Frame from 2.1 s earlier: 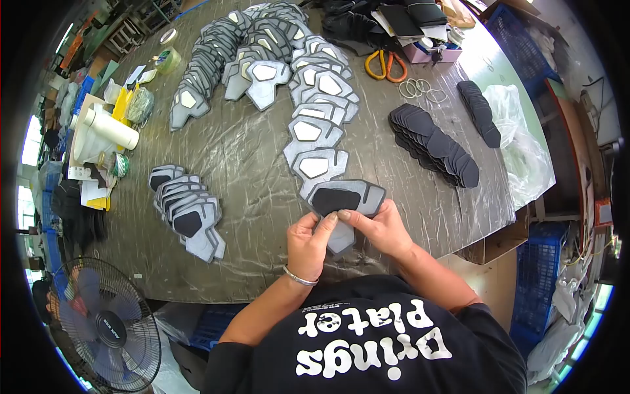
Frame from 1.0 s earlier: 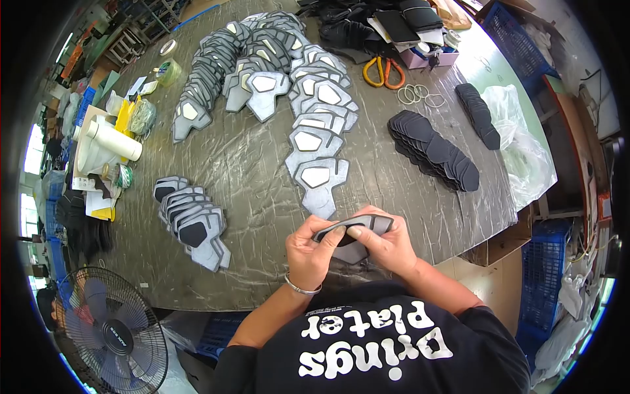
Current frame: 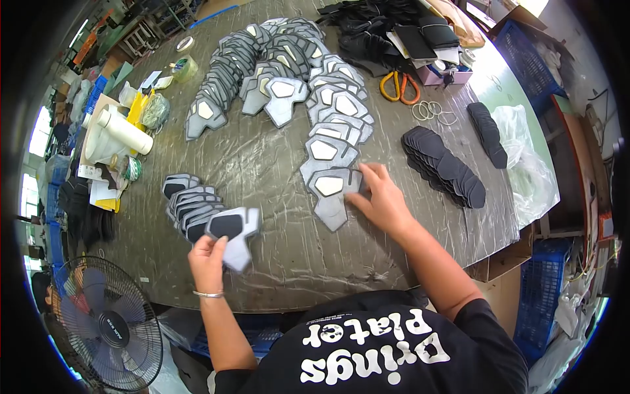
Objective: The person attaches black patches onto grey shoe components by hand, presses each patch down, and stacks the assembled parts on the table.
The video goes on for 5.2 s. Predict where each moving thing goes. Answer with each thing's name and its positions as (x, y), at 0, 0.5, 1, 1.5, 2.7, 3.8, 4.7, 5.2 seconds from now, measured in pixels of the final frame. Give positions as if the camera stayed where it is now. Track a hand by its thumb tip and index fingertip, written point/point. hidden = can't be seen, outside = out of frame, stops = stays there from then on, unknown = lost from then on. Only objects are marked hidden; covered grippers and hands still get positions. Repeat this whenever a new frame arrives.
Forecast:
grey shoe component: (332, 192) (362, 231) (359, 244) (359, 244) (359, 244) (371, 236) stops
black patch: hidden hidden (496, 140) (364, 228) (355, 227) (364, 230) stops
left hand: (225, 237)/(223, 233) (353, 236)/(351, 212) (437, 184)/(441, 164) (351, 228)/(351, 226) (342, 222)/(331, 210) (363, 233)/(363, 228) (354, 221)/(358, 220) (357, 227)/(361, 222)
right hand: (350, 195)/(360, 169) (414, 182)/(420, 169) (503, 147)/(495, 152) (379, 238)/(389, 218) (369, 215)/(376, 220) (380, 225)/(376, 222) (366, 238)/(361, 233) (356, 247)/(352, 237)

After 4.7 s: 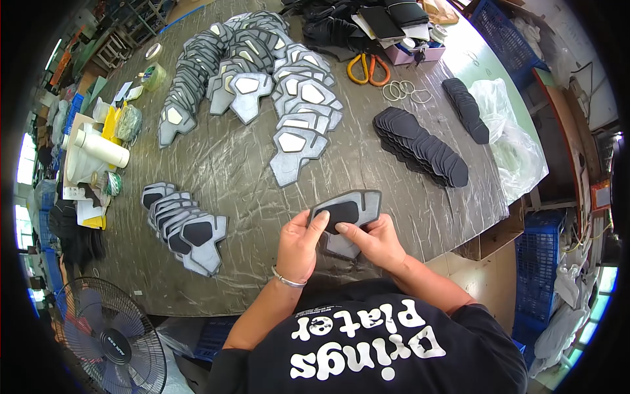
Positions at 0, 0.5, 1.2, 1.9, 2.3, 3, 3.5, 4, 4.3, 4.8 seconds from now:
grey shoe component: (348, 223) (348, 222) (330, 231) (201, 242) stops
grey shoe component: (295, 149) (295, 149) (295, 149) (287, 150) (337, 200) stops
black patch: (340, 216) (338, 217) (320, 224) (196, 236) stops
black patch: hidden hidden hidden hidden hidden (395, 115) (395, 116) (436, 112) (482, 87) (333, 206)
left hand: (325, 213)/(330, 211) (329, 219)/(333, 213) (314, 237)/(315, 236) (263, 215)/(242, 195) (305, 156)/(285, 126) (388, 146)/(390, 127) (388, 144)/(392, 129) (400, 148)/(403, 131) (404, 144)/(406, 129) (317, 213)/(318, 213)
right hand: (340, 230)/(335, 224) (331, 239)/(326, 229) (331, 217)/(326, 215) (322, 150)/(328, 145) (379, 162)/(383, 151) (405, 134)/(407, 138) (408, 126)/(411, 129) (448, 107)/(445, 108) (496, 92)/(493, 92) (344, 228)/(348, 205)

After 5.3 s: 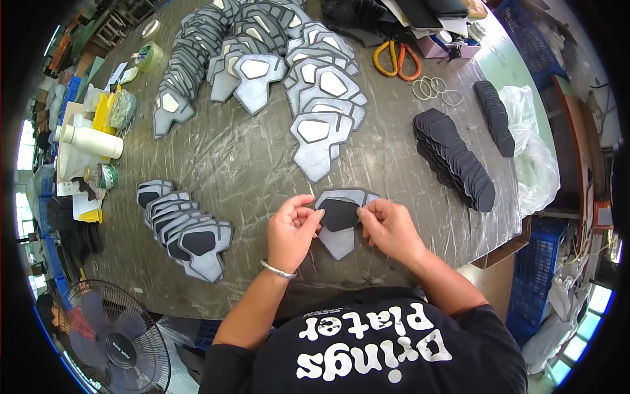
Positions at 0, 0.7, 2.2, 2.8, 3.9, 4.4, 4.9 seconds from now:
grey shoe component: (342, 224) (342, 224) (375, 239) (368, 230) (366, 234) (206, 245) (202, 252)
grey shoe component: (319, 137) (319, 137) (319, 137) (319, 137) (319, 137) (319, 137) (338, 188)
black patch: (339, 214) (337, 208) (362, 229) (358, 222) (356, 222) (196, 242) (194, 247)
left hand: (320, 211)/(313, 199) (321, 207)/(308, 195) (356, 241)/(357, 239) (341, 227)/(348, 223) (350, 235)/(350, 235) (199, 254)/(186, 250) (299, 237)/(283, 213)
right hand: (360, 214)/(362, 221) (357, 207)/(363, 213) (379, 229)/(375, 225) (368, 234)/(361, 224) (374, 222)/(365, 215) (354, 171)/(365, 137) (368, 172)/(369, 169)

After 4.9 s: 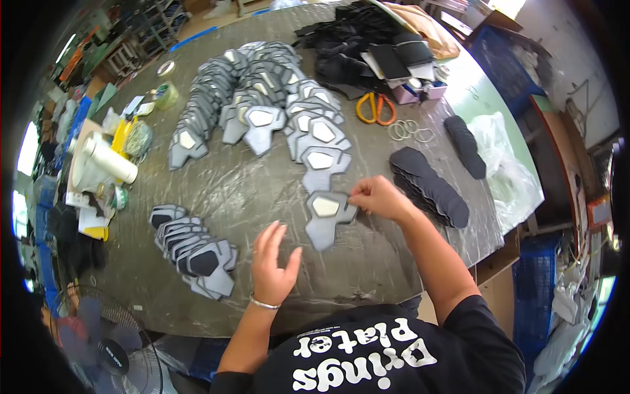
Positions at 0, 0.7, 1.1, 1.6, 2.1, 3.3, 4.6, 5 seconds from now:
grey shoe component: (328, 214) (355, 240) (355, 240) (355, 240) (355, 240) (355, 240) (360, 245) (363, 245)
black patch: hidden (410, 156) (410, 156) (452, 156) (354, 248) (345, 230) (352, 242) (354, 244)
left hand: (296, 251)/(284, 228) (396, 174)/(405, 158) (397, 171)/(404, 152) (412, 170)/(407, 156) (338, 258)/(339, 258) (331, 229)/(323, 219) (346, 246)/(343, 248) (351, 248)/(351, 241)
right hand: (352, 201)/(354, 199) (411, 177)/(416, 179) (421, 162)/(422, 165) (457, 164)/(460, 162) (359, 268)/(357, 254) (359, 226)/(364, 232) (368, 250)/(372, 224) (363, 244)/(359, 239)

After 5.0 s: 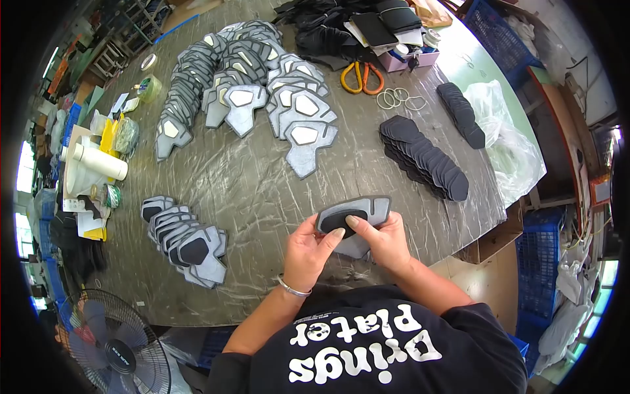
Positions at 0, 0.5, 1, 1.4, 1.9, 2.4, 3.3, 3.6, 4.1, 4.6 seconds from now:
grey shoe component: (351, 223) (349, 222) (351, 215) (352, 219) (346, 217) (223, 249) (209, 257) stops
black patch: (342, 222) (339, 219) (343, 211) (342, 218) (335, 217) (213, 247) (203, 253) stops
black patch: hidden hidden hidden hidden hidden hidden (397, 127) (394, 124) (393, 125) (439, 124)
left hand: (337, 227)/(337, 219) (338, 221)/(338, 214) (337, 223)/(336, 220) (331, 225)/(333, 220) (334, 212)/(334, 203) (216, 258)/(217, 266) (360, 199)/(360, 178) (382, 145)/(386, 136) (379, 141)/(386, 135) (389, 147)/(393, 137)
right hand: (350, 221)/(346, 216) (351, 213)/(345, 212) (348, 224)/(341, 218) (358, 211)/(349, 213) (351, 212)/(346, 209) (314, 183)/(317, 167) (398, 142)/(404, 136) (395, 136)/(401, 137) (395, 141)/(400, 141) (452, 116)/(448, 121)

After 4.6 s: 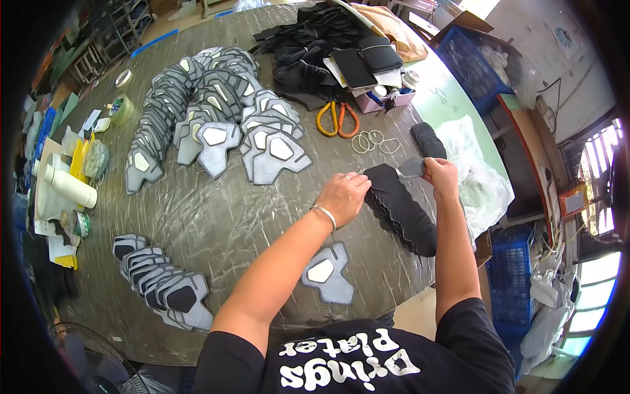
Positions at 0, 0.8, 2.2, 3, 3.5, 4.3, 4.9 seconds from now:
black patch: (412, 167) (404, 198) (320, 271) (322, 272) (345, 263) (334, 261) (335, 261)
left hand: (363, 194)/(368, 184) (389, 209)/(387, 206) (309, 278)/(293, 268) (318, 286)/(301, 268) (312, 267)/(305, 250) (315, 288)/(316, 271) (330, 289)/(325, 266)
right hand: (425, 159)/(421, 164) (409, 217)/(413, 215) (332, 262)/(340, 267) (336, 265)/(340, 268) (359, 254)/(361, 261) (349, 256)/(353, 262) (347, 256)/(353, 262)

